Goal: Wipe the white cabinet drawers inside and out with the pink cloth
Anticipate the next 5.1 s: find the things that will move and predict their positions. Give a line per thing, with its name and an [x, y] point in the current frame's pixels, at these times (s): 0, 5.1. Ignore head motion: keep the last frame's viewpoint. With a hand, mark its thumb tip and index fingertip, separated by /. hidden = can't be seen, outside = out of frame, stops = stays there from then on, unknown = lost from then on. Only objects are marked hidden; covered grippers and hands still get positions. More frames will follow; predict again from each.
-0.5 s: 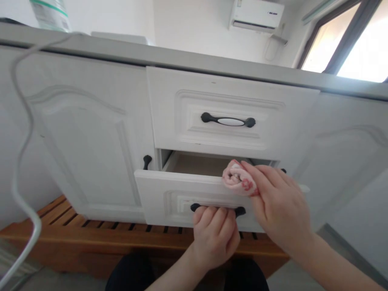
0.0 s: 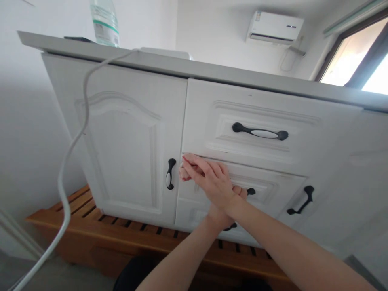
pink cloth: [189, 167] [257, 211]
left hand: [243, 201]/[243, 192] outside/[211, 273]
right hand: [200, 176]/[185, 164] [267, 215]/[258, 202]

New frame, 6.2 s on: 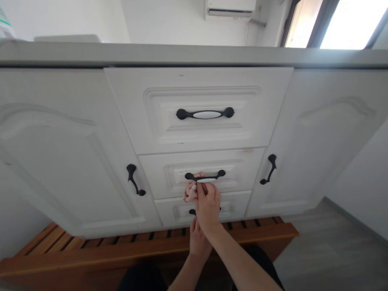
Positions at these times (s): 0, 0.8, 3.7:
pink cloth: [193, 189] [249, 249] [233, 232]
white drawer with black handle: [203, 209] [204, 211] outside
left hand: [212, 227]/[213, 215] [209, 226]/[212, 212] outside
right hand: [199, 194]/[196, 181] [242, 242]/[247, 234] [244, 258]/[238, 239]

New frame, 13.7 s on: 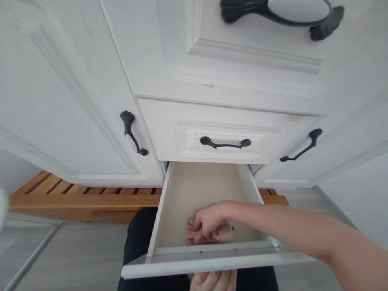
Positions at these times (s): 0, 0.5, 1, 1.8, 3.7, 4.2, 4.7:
pink cloth: [209, 234] [217, 232] [226, 229] [126, 261] [214, 251] [266, 211] [166, 170]
white drawer with black handle: [213, 251] [216, 248] [215, 248] [211, 254] hidden [214, 180] [212, 178]
left hand: [234, 266]/[232, 269] [232, 269]/[233, 269] [229, 270]/[233, 266] [228, 278]/[233, 271] unknown

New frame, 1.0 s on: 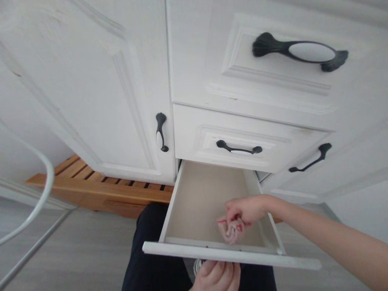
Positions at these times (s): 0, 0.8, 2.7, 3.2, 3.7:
pink cloth: [232, 229] [148, 238] [222, 245] [272, 215] [181, 167]
white drawer with black handle: [221, 244] [217, 249] hidden [222, 182] [220, 180]
right hand: [237, 228]/[227, 228] [162, 245]/[160, 241] [228, 253]/[217, 238] [268, 225]/[277, 211] [178, 179]/[168, 167]

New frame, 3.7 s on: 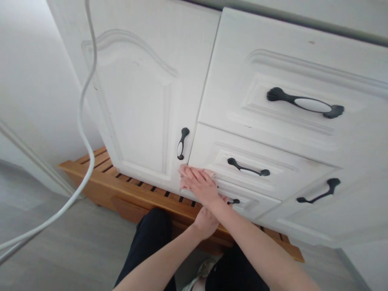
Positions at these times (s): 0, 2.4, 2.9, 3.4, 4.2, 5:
pink cloth: [191, 176] [193, 199] [239, 212] [267, 199] [245, 236] [220, 275]
left hand: [218, 217]/[226, 207] [188, 281]/[189, 274] [185, 285]/[188, 277] [180, 287]/[185, 282] [213, 276]/[213, 252] [217, 258]/[215, 252]
right hand: [186, 187]/[181, 174] [202, 201]/[188, 198] [246, 216]/[229, 218] [266, 206]/[267, 198] [240, 245]/[245, 232] [233, 286]/[213, 265]

